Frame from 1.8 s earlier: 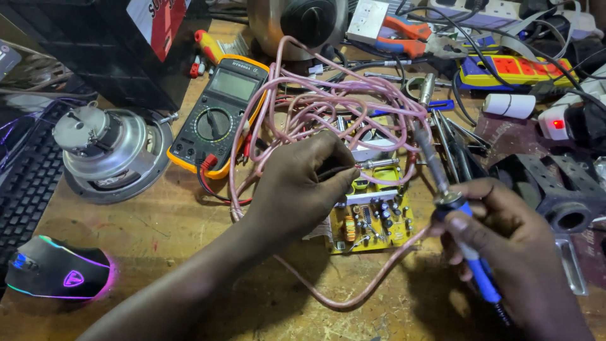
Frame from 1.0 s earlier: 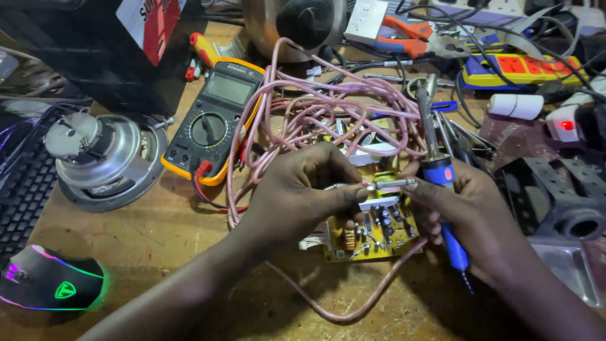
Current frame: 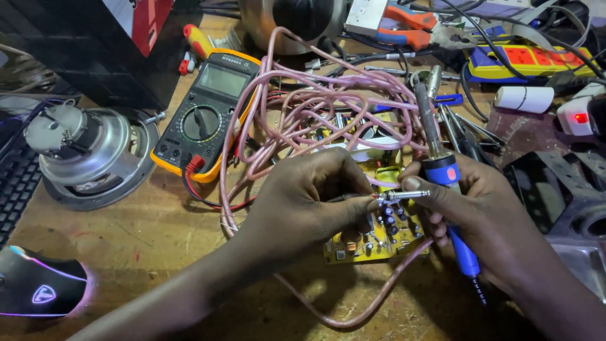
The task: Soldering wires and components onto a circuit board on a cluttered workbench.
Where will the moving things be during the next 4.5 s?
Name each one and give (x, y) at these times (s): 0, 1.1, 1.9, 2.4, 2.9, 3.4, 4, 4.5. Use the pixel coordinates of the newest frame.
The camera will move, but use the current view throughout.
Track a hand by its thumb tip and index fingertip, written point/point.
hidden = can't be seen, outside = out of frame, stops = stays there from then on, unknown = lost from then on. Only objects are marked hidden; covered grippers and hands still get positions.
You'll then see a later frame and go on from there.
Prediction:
blue-handled soldering iron: (441, 172) (439, 174) (438, 174) (439, 173) (439, 173) (438, 173) (438, 173) (452, 166)

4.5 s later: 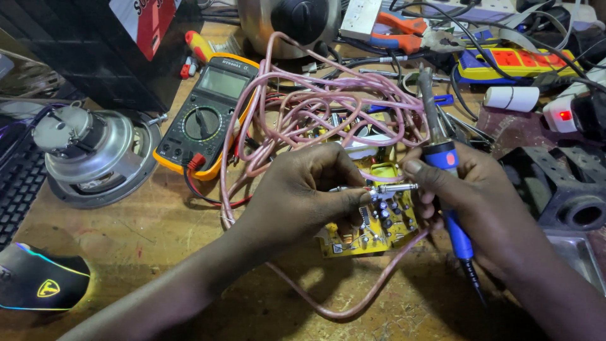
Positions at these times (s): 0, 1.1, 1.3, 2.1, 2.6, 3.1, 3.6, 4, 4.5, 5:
blue-handled soldering iron: (441, 158) (441, 168) (441, 167) (432, 175) (434, 175) (433, 185) (431, 190) (435, 183) (443, 170) (443, 169)
silver audio jack plug: (394, 189) (388, 190) (388, 190) (386, 194) (387, 193) (381, 197) (378, 203) (380, 198) (387, 189) (387, 187)
left hand: (371, 196)/(357, 191) (370, 200)/(361, 193) (373, 202)/(362, 195) (373, 204)/(365, 203) (368, 207)/(370, 201) (360, 204)/(365, 198) (353, 210)/(354, 203) (363, 209)/(364, 198) (366, 199)/(375, 188) (364, 203)/(362, 188)
right hand: (407, 166)/(409, 170) (407, 184)/(401, 176) (407, 182)/(402, 175) (394, 191)/(392, 186) (396, 192)/(394, 186) (394, 203)/(392, 192) (388, 205)/(389, 199) (394, 196)/(392, 189) (405, 183)/(399, 182) (405, 183)/(403, 176)

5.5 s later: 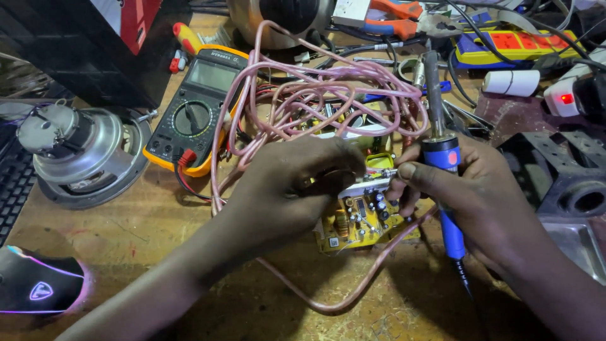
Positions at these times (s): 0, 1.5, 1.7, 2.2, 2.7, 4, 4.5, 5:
blue-handled soldering iron: (441, 154) (432, 175) (439, 171) (433, 159) (422, 177) (415, 185) (420, 177) (421, 179)
silver audio jack plug: (383, 173) (372, 189) (376, 185) (378, 182) (375, 192) (371, 196) (372, 192) (379, 183)
left hand: (335, 188)/(362, 175) (353, 184)/(349, 190) (357, 186)/(355, 185) (350, 192)/(355, 184) (367, 198)/(367, 192) (363, 199)/(351, 201) (363, 200)/(364, 193) (362, 189)/(358, 190)
right hand: (403, 166)/(397, 165) (388, 188)/(387, 181) (391, 183)/(390, 178) (393, 173)/(382, 162) (378, 192)/(382, 185) (378, 198)/(381, 191) (380, 187)/(385, 181) (379, 193)/(381, 176)

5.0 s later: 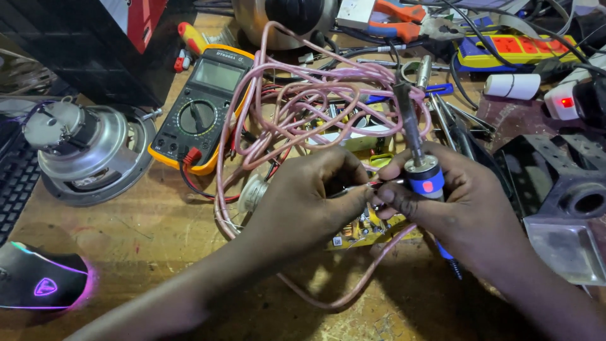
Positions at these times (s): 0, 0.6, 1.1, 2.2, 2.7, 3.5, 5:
blue-handled soldering iron: (425, 180) (437, 177) (437, 178) (420, 195) (438, 176) (436, 188) (433, 181)
right hand: (383, 194)/(385, 177) (386, 193)/(399, 173) (388, 190)/(396, 176) (383, 194)/(383, 188) (396, 178)/(395, 173) (391, 195)/(396, 194) (383, 194)/(391, 182)

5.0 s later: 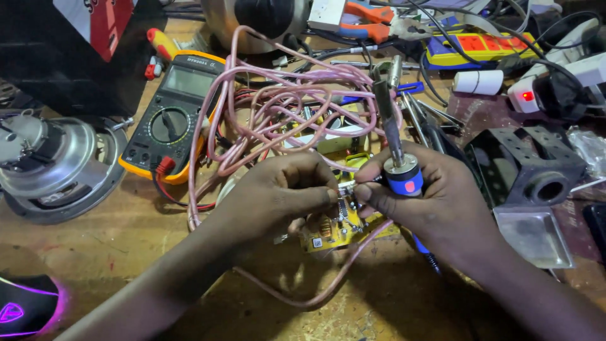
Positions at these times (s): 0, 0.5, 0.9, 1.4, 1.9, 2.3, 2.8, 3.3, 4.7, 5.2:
blue-handled soldering iron: (404, 179) (404, 179) (399, 181) (406, 174) (408, 168) (411, 162) (404, 169) (415, 169) (410, 182) (438, 210)
silver audio jack plug: (348, 188) (347, 188) (343, 185) (350, 186) (350, 185) (355, 186) (349, 183) (352, 182) (352, 189) (324, 145)
long tangled pink cable: (290, 109) (290, 110) (295, 109) (299, 110) (286, 110) (283, 110) (285, 111) (285, 112) (278, 111) (273, 108)
left hand: (338, 195)/(334, 198) (333, 190)/(331, 195) (332, 186)/(319, 193) (335, 186)/(331, 194) (329, 192)/(336, 184) (335, 196)/(336, 189) (308, 193)/(336, 185) (337, 193)/(353, 149) (328, 197)/(324, 199) (298, 160)/(294, 164)
right hand: (358, 194)/(365, 182) (365, 194)/(362, 181) (360, 196)/(357, 185) (361, 182)/(368, 173) (362, 178)/(369, 172) (370, 173)/(371, 160) (361, 184)/(369, 173) (366, 181)/(375, 173) (361, 198)/(366, 182) (437, 232)/(426, 183)

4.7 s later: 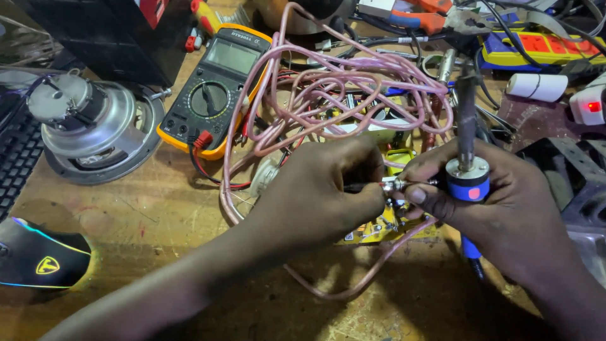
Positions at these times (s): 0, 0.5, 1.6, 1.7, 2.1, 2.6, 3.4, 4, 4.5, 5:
blue-handled soldering iron: (468, 184) (493, 217) (426, 213) (426, 213) (427, 214) (429, 212) (430, 214) (428, 219) (436, 224) (443, 225)
silver audio jack plug: (402, 185) (382, 134) (377, 137) (376, 137) (376, 139) (377, 143) (379, 145) (381, 148) (384, 150) (389, 149)
left hand: (378, 190)/(374, 191) (351, 147)/(347, 152) (347, 149)/(339, 154) (347, 149)/(340, 154) (347, 150)/(340, 154) (344, 150)/(347, 155) (342, 151)/(345, 156) (344, 154)/(350, 158) (323, 164)/(348, 161) (327, 166)/(344, 160)
right hand: (409, 195)/(416, 179) (490, 240)/(481, 187) (423, 237)/(436, 207) (422, 234)/(431, 213) (423, 234)/(430, 213) (426, 244)/(431, 203) (429, 241)/(431, 206) (421, 252)/(427, 209) (429, 259)/(435, 205) (435, 257)/(448, 202)

